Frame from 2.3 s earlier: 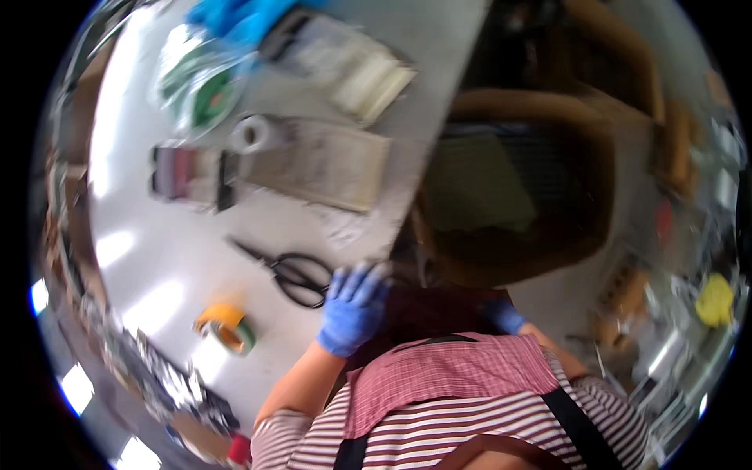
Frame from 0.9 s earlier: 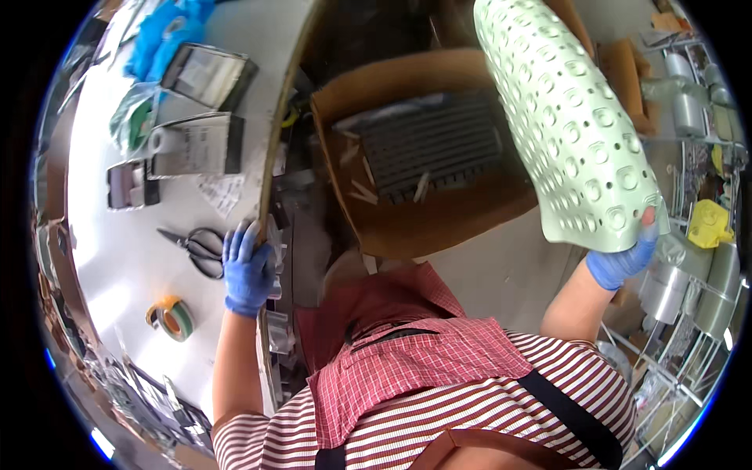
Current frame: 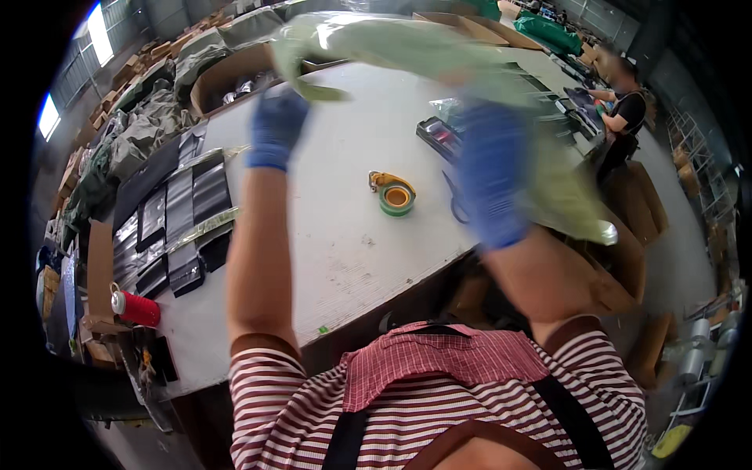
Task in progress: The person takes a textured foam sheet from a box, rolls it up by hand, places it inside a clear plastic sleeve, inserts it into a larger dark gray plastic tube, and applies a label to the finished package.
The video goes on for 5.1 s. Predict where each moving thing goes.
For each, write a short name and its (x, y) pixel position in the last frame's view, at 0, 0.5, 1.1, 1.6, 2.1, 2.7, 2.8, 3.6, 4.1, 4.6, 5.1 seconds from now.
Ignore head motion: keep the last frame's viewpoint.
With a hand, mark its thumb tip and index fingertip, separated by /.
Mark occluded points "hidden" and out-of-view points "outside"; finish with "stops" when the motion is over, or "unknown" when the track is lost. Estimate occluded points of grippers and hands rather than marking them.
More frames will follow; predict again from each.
light green perforated mat: (441, 65) (302, 190) (311, 186) (311, 180) (318, 192) (314, 197) (314, 198) (312, 199) (314, 199) (316, 198) (311, 202)
yellow tape dispenser with green tape: (394, 194) (394, 194) (406, 193) (419, 177) stops
left hand: (273, 86)/(285, 83) (297, 266)/(289, 255) (338, 264)/(340, 259) (318, 250)/(315, 251) (329, 286)/(316, 269) (310, 292)/(306, 285) (312, 293)/(309, 286) (303, 285)/(294, 279) (314, 293)/(306, 289) (312, 290)/(305, 279) (323, 278)/(316, 268)
right hand: (384, 175)/(389, 127) (396, 222)/(394, 213) (419, 215)/(415, 203) (344, 247)/(330, 237) (361, 262)/(352, 251) (364, 262)/(362, 253) (363, 261)/(361, 251) (360, 254)/(361, 239) (360, 258)/(358, 249) (364, 256)/(364, 249) (364, 243)/(366, 237)

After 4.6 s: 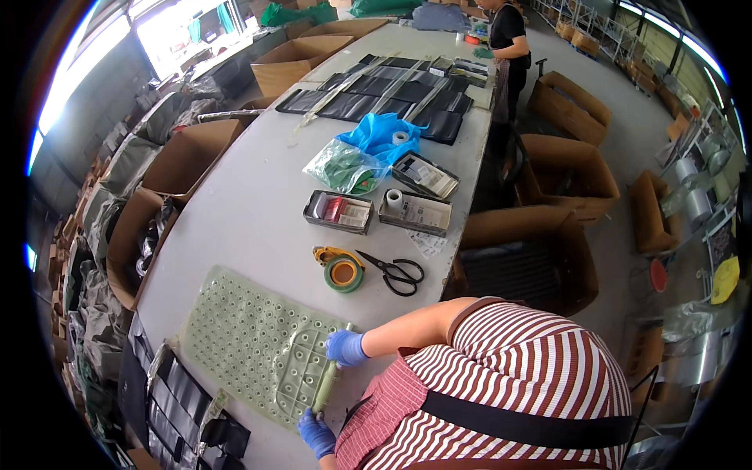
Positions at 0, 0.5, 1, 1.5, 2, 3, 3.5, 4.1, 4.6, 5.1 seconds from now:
light green perforated mat: (264, 345) (265, 352) (256, 340) (246, 336) (278, 348) (302, 356) (281, 346) (337, 375) (337, 381) (330, 377)
left hand: (322, 416)/(310, 410) (324, 408)/(311, 404) (316, 388)/(294, 383) (291, 373)/(272, 367) (343, 385)/(314, 379) (351, 391)/(318, 379) (289, 358)/(267, 342) (350, 393)/(321, 373) (323, 393)/(322, 396) (319, 383)/(318, 384)
right hand: (343, 366)/(338, 357) (334, 357)/(332, 349) (308, 361)/(296, 343) (305, 360)/(278, 347) (347, 371)/(327, 364) (344, 368)/(328, 363) (308, 353)/(279, 334) (358, 380)/(331, 363) (341, 367)/(343, 352) (336, 366)/(344, 353)

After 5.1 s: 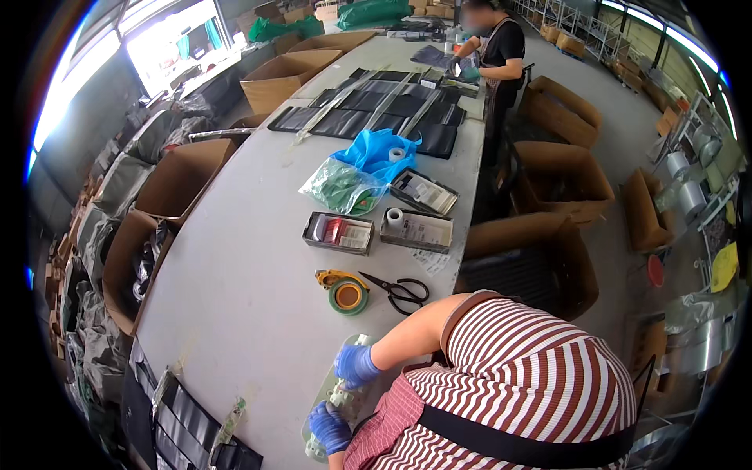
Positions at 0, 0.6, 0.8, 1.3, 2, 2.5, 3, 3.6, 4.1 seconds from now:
left hand: (328, 404)/(328, 405) (340, 403)/(338, 410) (340, 404)/(338, 407) (338, 401)/(336, 406) (335, 401)/(334, 409) (331, 400)/(328, 403) (340, 417)/(318, 409) (337, 416)/(313, 408) (320, 408)/(308, 403)
right hand: (345, 386)/(351, 373) (346, 394)/(349, 385) (345, 394)/(347, 385) (345, 393)/(348, 383) (341, 394)/(344, 383) (337, 392)/(336, 380) (375, 383)/(351, 369) (346, 373)/(338, 355) (339, 364)/(338, 354)

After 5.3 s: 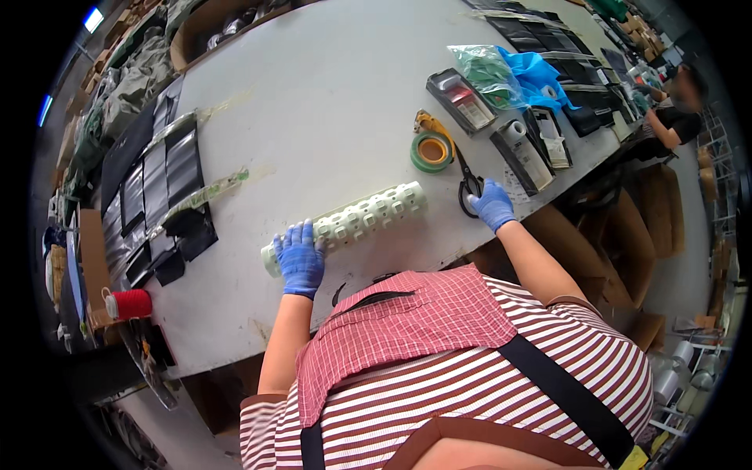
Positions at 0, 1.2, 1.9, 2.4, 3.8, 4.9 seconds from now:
light green perforated mat: (350, 223) (337, 226) (335, 227) (335, 227) hidden hidden
black scissors: (469, 182) (349, 193) (354, 195) (354, 195) hidden hidden
left hand: (320, 240)/(305, 222) (325, 228)/(310, 212) (337, 279)/(329, 258) (382, 362)/(375, 356) (430, 357)/(428, 356) (384, 307)/(381, 303)
right hand: (474, 196)/(485, 185) (363, 201)/(375, 197) (392, 261)/(394, 258) (426, 327)/(438, 324) (362, 235)/(368, 230) (362, 241)/(367, 237)

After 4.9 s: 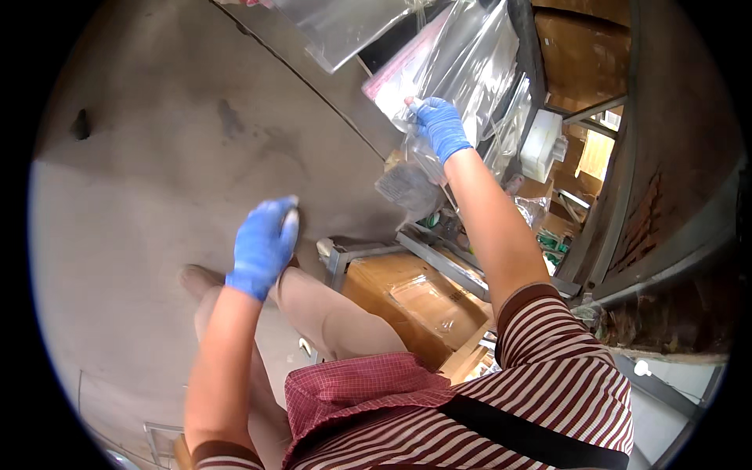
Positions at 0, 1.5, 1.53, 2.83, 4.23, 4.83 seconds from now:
light green perforated mat: (685, 179) (685, 179) (685, 179) (685, 179) (685, 179) (679, 207)
black scissors: hidden hidden hidden hidden (682, 204) (614, 286)
clear plastic sleeve: (452, 76) (446, 84) (446, 85) (545, 116) hidden (693, 255)
left hand: (293, 214)/(293, 199) (352, 136)/(352, 128) (353, 135)/(353, 127) (381, 123)/(391, 108) unknown
right hand: (406, 98)/(411, 105) (390, 108)/(393, 105) (390, 108)/(393, 104) (596, 165)/(583, 161) (680, 221)/(663, 216) (610, 292)/(599, 298)

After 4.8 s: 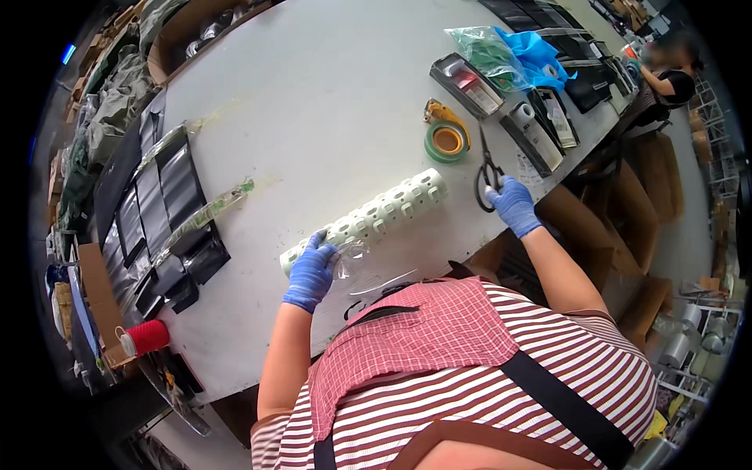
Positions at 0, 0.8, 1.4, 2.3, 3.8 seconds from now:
light green perforated mat: (367, 221) (368, 226) (384, 287) (344, 252) (344, 252)
clear plastic sleeve: (370, 268) (282, 279) (263, 191) (313, 166) (327, 203)
left hand: (334, 255)/(332, 251) (178, 277)/(174, 265) (163, 208)/(165, 195) (262, 204)/(257, 199) (318, 205)/(326, 198)
right hand: (483, 188)/(496, 187) (400, 220)/(372, 203) (426, 272)/(393, 253) (325, 179)/(324, 187) (316, 191)/(324, 193)

